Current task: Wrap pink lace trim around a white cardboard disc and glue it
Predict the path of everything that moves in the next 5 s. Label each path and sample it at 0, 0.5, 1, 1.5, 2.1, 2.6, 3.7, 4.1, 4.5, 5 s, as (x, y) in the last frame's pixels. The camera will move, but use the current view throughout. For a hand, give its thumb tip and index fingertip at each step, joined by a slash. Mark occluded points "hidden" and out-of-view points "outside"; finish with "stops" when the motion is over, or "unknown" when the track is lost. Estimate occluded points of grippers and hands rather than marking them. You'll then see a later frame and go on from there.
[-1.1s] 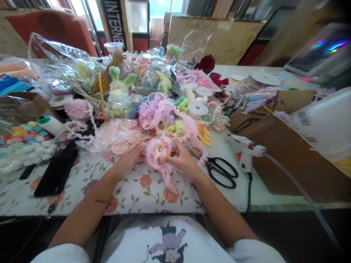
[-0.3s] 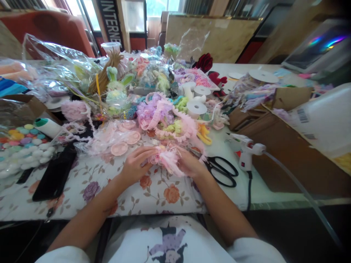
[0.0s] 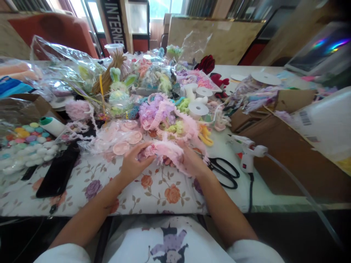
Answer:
white disc ornament with pink lace ruffle: (161, 153) (158, 162) (160, 159) (158, 161) stops
black scissors: (218, 168) (218, 168) (218, 168) (207, 162) (216, 172) (211, 178) (179, 174) (177, 171) (176, 164) (170, 157)
left hand: (154, 155)/(151, 144) (154, 153)/(152, 144) (155, 152)/(152, 146) (149, 147)/(148, 146) (152, 152)/(154, 151) (149, 151)/(152, 149) (149, 155)/(154, 155) (149, 156)/(151, 152) stops

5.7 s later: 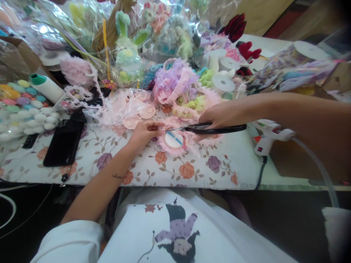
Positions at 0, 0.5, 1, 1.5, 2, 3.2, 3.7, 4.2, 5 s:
right hand: (194, 132)/(213, 132) (196, 130)/(213, 130) (194, 128)/(212, 130) (196, 137)/(208, 133) (195, 135)/(202, 136) (193, 141)/(203, 140) stops

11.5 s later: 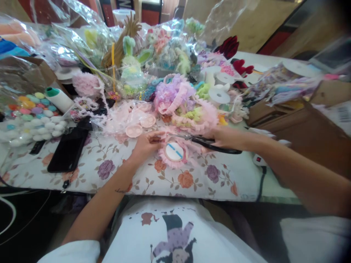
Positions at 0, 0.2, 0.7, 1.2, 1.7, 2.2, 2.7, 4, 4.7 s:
white disc ornament with pink lace ruffle: (174, 151) (174, 151) (174, 152) (174, 152) (174, 152) (174, 152) (174, 152) (181, 139) (177, 137)
black scissors: (205, 142) (226, 146) (238, 152) (238, 146) (240, 152) stops
long pink lace trim strip: (209, 115) (209, 115) (209, 115) (211, 115) (214, 115) (208, 107) (211, 106) stops
left hand: (168, 146)/(166, 133) (169, 145)/(166, 133) (162, 133)/(160, 131) unknown
right hand: (199, 151)/(207, 149) (217, 152)/(220, 152) (238, 152)/(238, 157) (236, 148)/(234, 146) (235, 119)/(231, 121) (219, 105)/(216, 103) (175, 157)/(173, 137) (189, 138)/(196, 113) (177, 144)/(180, 131)

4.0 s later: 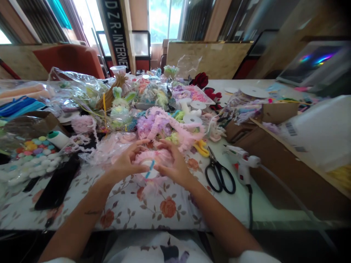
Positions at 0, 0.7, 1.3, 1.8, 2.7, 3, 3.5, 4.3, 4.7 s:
left hand: (151, 168)/(149, 141) (147, 162)/(149, 157) (148, 160)/(146, 160) (148, 162)/(145, 161) (149, 163)/(150, 158) (146, 160)/(147, 155) (148, 161)/(146, 162) (147, 163)/(149, 157) (148, 163)/(148, 163)
right hand: (156, 165)/(161, 142) (154, 169)/(157, 156) (153, 172)/(155, 154) stops

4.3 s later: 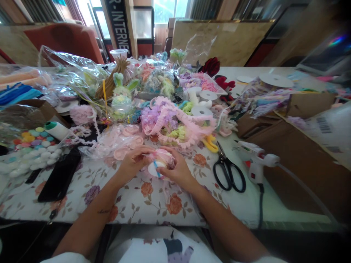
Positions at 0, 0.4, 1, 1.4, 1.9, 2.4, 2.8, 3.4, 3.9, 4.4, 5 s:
left hand: (152, 159)/(154, 152) (153, 159)/(153, 159) (153, 158)/(153, 158) (151, 155)/(151, 150) (153, 158)/(151, 157) (154, 157)/(151, 157) (154, 159)/(151, 160) (149, 152)/(151, 149) (153, 156)/(152, 154) stops

